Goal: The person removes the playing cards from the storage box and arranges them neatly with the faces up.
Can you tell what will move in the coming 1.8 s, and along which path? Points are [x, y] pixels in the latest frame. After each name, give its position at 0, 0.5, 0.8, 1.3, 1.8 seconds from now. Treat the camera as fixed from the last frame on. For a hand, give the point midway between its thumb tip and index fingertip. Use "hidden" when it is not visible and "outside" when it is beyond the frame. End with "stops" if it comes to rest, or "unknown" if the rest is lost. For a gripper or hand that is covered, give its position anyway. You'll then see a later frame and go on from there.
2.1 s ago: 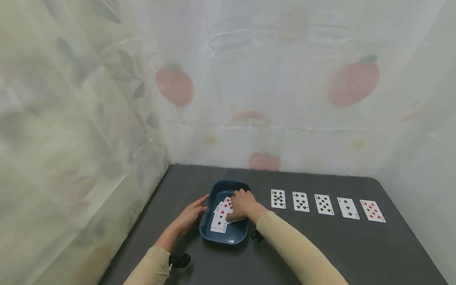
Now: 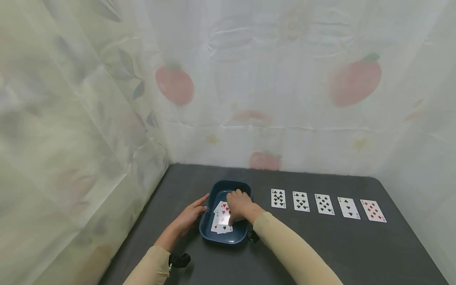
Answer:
seven of hearts card: [224, 212] [222, 218] [218, 224] stops
right hand: [222, 213] [219, 217] [215, 223] [211, 229] [213, 226]

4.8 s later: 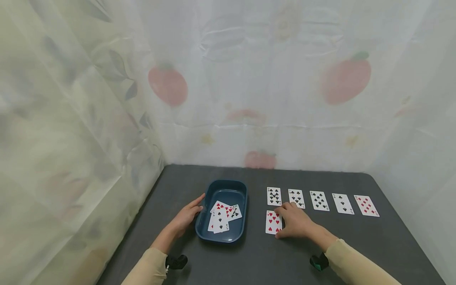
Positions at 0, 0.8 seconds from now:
right hand: [270, 225] [262, 212]

